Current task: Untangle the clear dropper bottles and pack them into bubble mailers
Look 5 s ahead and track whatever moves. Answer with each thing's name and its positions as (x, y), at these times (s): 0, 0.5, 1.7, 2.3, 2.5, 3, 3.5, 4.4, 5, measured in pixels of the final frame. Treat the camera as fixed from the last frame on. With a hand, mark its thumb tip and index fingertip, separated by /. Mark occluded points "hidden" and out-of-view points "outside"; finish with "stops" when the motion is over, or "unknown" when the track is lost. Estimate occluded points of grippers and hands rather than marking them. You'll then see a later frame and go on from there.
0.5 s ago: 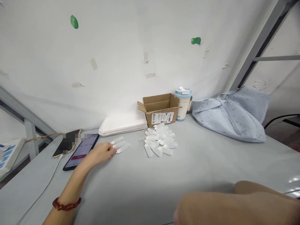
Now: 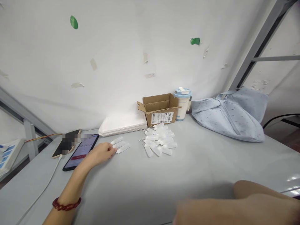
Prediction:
clear dropper bottle: (124, 148) (124, 148) (125, 140) (123, 141) stops

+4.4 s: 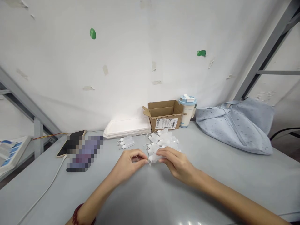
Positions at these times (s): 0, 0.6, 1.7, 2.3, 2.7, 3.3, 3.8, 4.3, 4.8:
clear dropper bottle: (156, 158) (157, 157) (128, 149) (128, 149) (131, 148) (128, 149) stops
clear dropper bottle: hidden hidden (152, 158) (152, 158) (152, 158) (151, 166) (152, 177) stops
clear dropper bottle: hidden hidden hidden hidden hidden (161, 162) (162, 169) stops
left hand: (149, 161)/(149, 163) (148, 159)/(149, 165) (123, 152)/(116, 159) (123, 151)/(115, 157) (129, 146)/(121, 154) (145, 154)/(147, 151) (146, 155)/(149, 156) (145, 153)/(145, 163) (147, 155)/(144, 167)
right hand: (163, 159)/(156, 156) (163, 157)/(157, 154) (155, 168)/(151, 154) (162, 153)/(155, 150) (163, 152)/(157, 153) (164, 149)/(161, 145) (165, 145)/(164, 145) (165, 145)/(164, 146) (163, 148)/(162, 150)

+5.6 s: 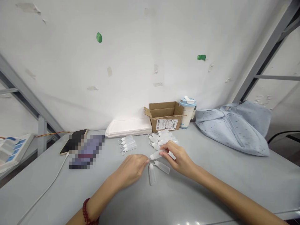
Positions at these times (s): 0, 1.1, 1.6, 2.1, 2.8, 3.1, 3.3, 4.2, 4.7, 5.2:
clear dropper bottle: (157, 155) (156, 156) (159, 151) (159, 155) (145, 149) (132, 151) (130, 151) (129, 152) stops
left hand: (148, 160)/(144, 169) (148, 160)/(145, 170) (148, 155)/(147, 165) (149, 160)/(148, 170) (138, 154)/(135, 163) (122, 157)/(119, 162) (120, 155)/(115, 159) (133, 147)/(138, 149) unknown
right hand: (162, 152)/(160, 152) (160, 152)/(159, 154) (163, 145)/(162, 152) (162, 149)/(163, 156) (158, 159)/(156, 148) (150, 186)/(146, 173) (150, 194)/(147, 179) (150, 188)/(151, 179) (152, 188)/(153, 180) (153, 184)/(152, 178)

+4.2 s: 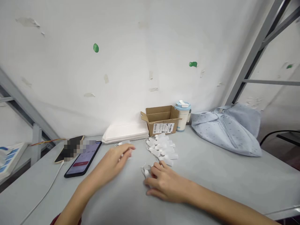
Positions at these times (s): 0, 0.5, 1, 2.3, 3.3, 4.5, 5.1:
clear dropper bottle: (149, 176) (150, 176) hidden (159, 152) (162, 149) (163, 155) (163, 157)
right hand: (148, 194)/(150, 184) (149, 193)/(151, 186) (151, 190)/(150, 183) (161, 151)/(158, 149) (167, 150)/(164, 147) (166, 150)/(162, 151) (165, 154)/(161, 155)

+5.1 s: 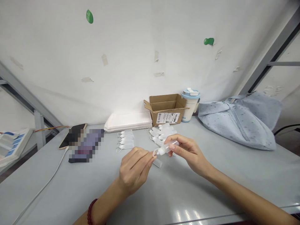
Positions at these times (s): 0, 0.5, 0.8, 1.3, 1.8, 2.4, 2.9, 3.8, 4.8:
clear dropper bottle: (167, 148) (166, 150) (174, 136) (168, 142) (167, 144) (169, 144) (166, 147) (128, 132) (129, 130)
clear dropper bottle: (157, 162) (157, 162) (157, 162) (157, 162) (157, 162) (157, 162) (157, 162) (153, 157) (163, 145)
left hand: (152, 157)/(157, 158) (152, 158)/(158, 158) (146, 146)/(149, 146) (149, 149)/(149, 152) (150, 149)/(151, 150) (152, 150)/(153, 152) (153, 152)/(153, 154) (119, 131)/(121, 134) (150, 148)/(148, 155)
right hand: (170, 144)/(165, 145) (169, 147)/(164, 149) (177, 135)/(172, 136) (171, 140)/(166, 141) (170, 141)/(165, 142) (172, 139)/(166, 142) (170, 142)/(163, 143) (157, 165)/(152, 165) (164, 146)/(161, 144)

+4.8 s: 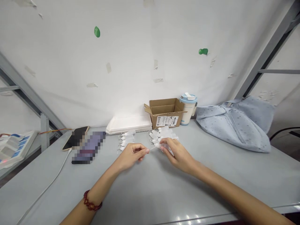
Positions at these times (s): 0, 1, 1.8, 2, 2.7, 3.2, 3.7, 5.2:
clear dropper bottle: (162, 146) (160, 149) (159, 151) (160, 151) (159, 154) (158, 154) (157, 157) (157, 158)
left hand: (149, 150)/(147, 156) (150, 149)/(152, 157) (150, 151)/(153, 157) (151, 151)/(153, 157) (153, 154)/(153, 160) (153, 154)/(153, 160) (154, 156)/(152, 164) (150, 150)/(151, 161)
right hand: (163, 148)/(160, 146) (161, 148)/(159, 150) (162, 147)/(160, 152) (162, 147)/(161, 152) (161, 150)/(162, 155) (160, 150)/(160, 155) (159, 154)/(159, 158) (158, 152)/(159, 158)

